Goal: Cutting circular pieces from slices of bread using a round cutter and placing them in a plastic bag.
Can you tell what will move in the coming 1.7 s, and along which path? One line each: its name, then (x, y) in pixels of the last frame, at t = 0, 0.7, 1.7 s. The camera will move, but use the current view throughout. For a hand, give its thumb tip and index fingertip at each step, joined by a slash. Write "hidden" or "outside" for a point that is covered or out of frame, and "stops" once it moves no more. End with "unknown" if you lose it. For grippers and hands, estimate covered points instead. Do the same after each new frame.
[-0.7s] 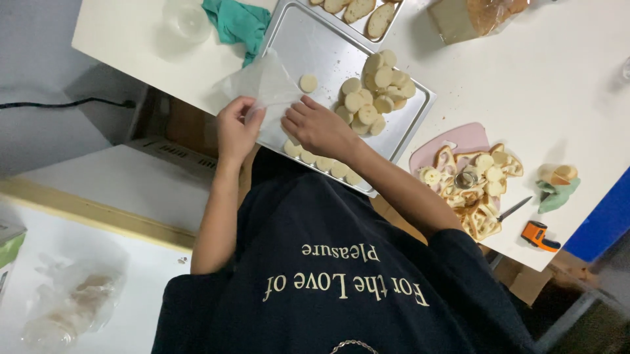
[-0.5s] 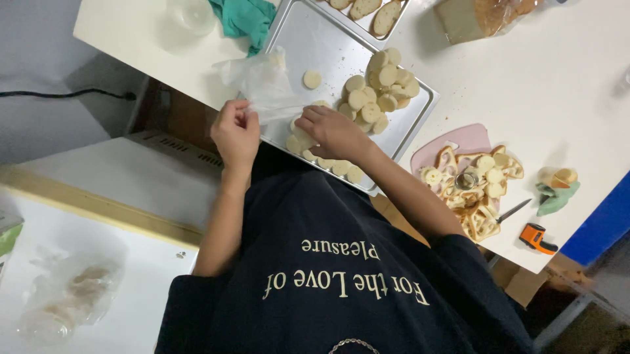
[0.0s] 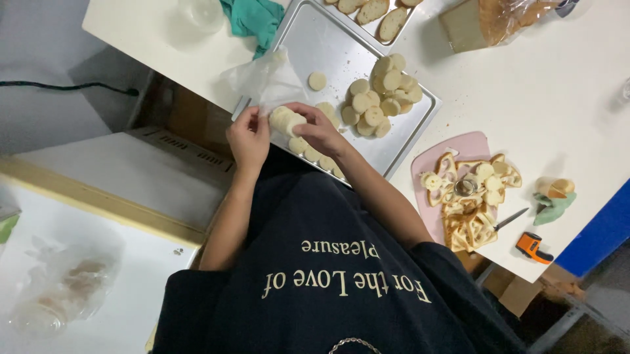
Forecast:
translucent plastic bag: (266, 83) (267, 92) (305, 113)
small stack of round bread pieces: (286, 121) (268, 96) (287, 100)
left hand: (267, 113)/(263, 110) (286, 132)/(282, 131) (283, 127)/(288, 131)
right hand: (296, 130)/(281, 110) (271, 116)/(271, 93) (281, 119)/(292, 115)

